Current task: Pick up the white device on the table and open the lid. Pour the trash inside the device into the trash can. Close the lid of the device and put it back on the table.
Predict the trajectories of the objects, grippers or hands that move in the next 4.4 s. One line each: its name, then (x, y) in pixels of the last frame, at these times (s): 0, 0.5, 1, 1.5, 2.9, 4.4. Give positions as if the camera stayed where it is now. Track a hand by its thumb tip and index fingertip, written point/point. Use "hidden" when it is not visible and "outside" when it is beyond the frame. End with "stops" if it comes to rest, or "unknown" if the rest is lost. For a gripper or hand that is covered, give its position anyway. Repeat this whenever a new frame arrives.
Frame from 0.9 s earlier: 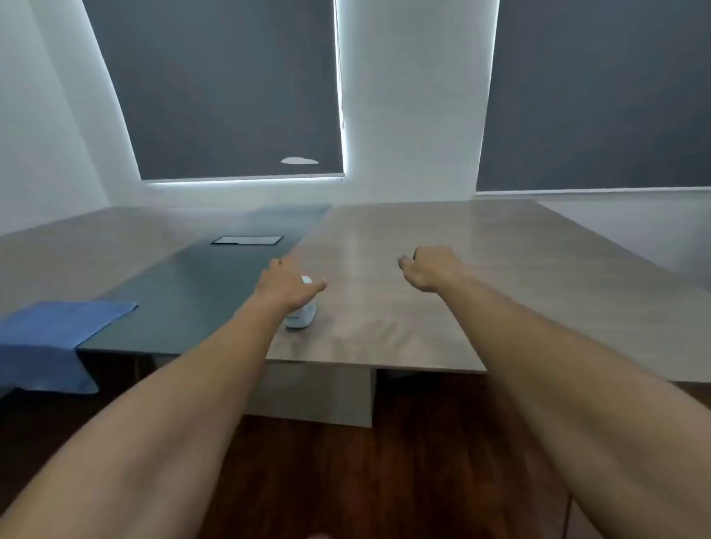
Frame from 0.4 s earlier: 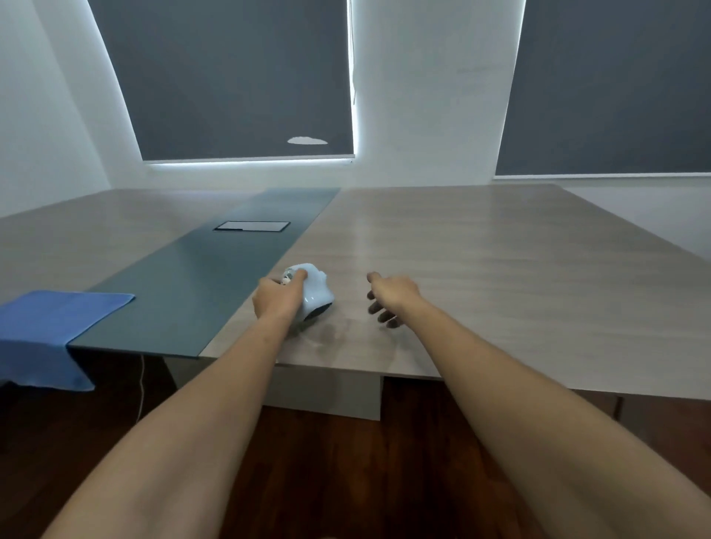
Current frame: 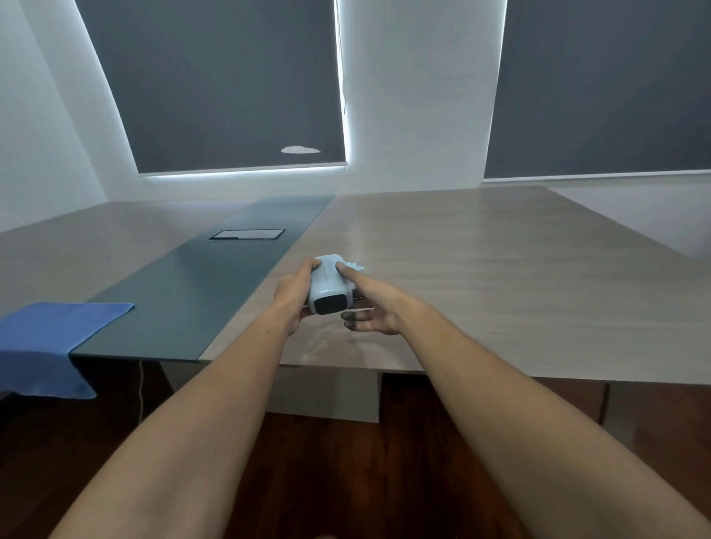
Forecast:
pale blue pencil sharpener body: (330, 284) (346, 277) (382, 299) (377, 298) hidden hidden
translucent shavings drawer: hidden (384, 284) (456, 299) (573, 311) outside outside
left hand: (319, 263)/(323, 272) (337, 254)/(339, 258) (390, 295)/(364, 277) (464, 274)/(424, 251) outside outside/(705, 510)
right hand: (334, 267)/(338, 297) (386, 265)/(390, 279) (462, 306)/(469, 290) (581, 321)/(585, 299) outside outside

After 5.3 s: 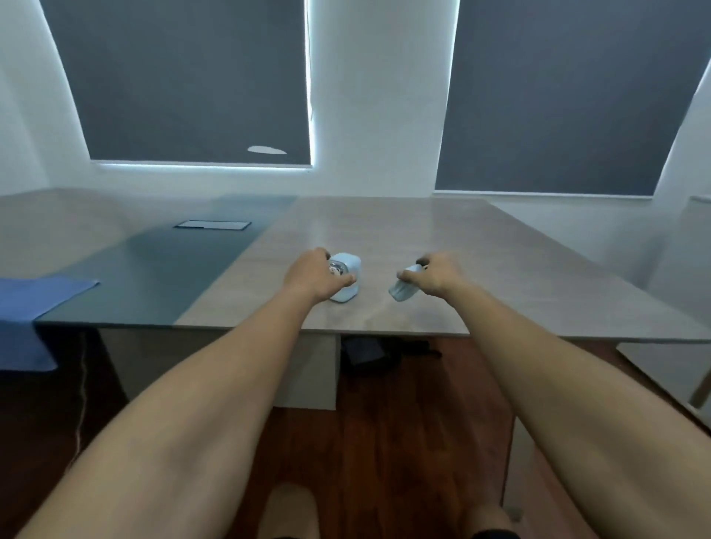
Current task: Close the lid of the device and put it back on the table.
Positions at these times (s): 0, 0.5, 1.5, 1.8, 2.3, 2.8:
pale blue pencil sharpener body: (344, 277) (342, 275) (343, 266) (348, 264) (339, 261) (280, 268)
translucent shavings drawer: (407, 284) (384, 274) (376, 274) (372, 274) hidden hidden
left hand: (355, 276)/(327, 259) (353, 275)/(325, 266) (337, 250)/(336, 252) (343, 249)/(341, 249) (336, 249)/(321, 246) (294, 268)/(265, 256)
right hand: (397, 271)/(416, 268) (384, 270)/(396, 258) (385, 263)/(382, 269) (376, 262)/(382, 265) (353, 256)/(375, 261) (361, 260)/(375, 267)

